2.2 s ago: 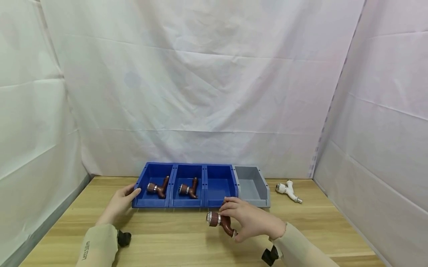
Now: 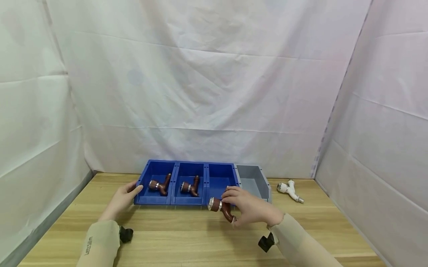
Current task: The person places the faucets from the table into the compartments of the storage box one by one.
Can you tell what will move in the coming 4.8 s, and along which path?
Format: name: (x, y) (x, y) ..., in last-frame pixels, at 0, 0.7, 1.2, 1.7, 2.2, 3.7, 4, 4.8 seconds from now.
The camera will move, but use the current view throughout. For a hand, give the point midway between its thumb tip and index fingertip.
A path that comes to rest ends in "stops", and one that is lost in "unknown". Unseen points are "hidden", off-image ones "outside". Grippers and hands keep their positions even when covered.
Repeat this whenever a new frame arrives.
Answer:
brown faucet: (223, 207) (222, 204) (224, 201) (224, 197) (224, 194) (223, 187) stops
right hand: (227, 214) (226, 212) (228, 208) (228, 204) (227, 201) (225, 195) stops

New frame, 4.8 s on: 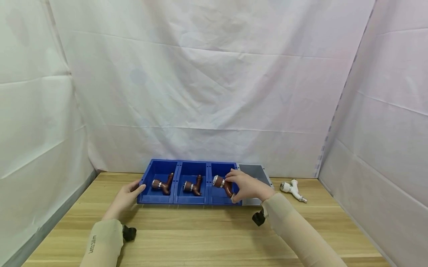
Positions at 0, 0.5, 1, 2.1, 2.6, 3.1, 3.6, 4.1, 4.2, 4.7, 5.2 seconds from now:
brown faucet: (226, 185) (227, 183) (227, 181) (227, 179) stops

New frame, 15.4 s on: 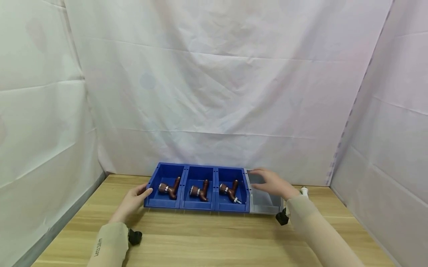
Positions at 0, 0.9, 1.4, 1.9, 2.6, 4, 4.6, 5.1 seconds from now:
right hand: (251, 180) (283, 180) (297, 190) (303, 201) (307, 204) (307, 204) (303, 201) (302, 200)

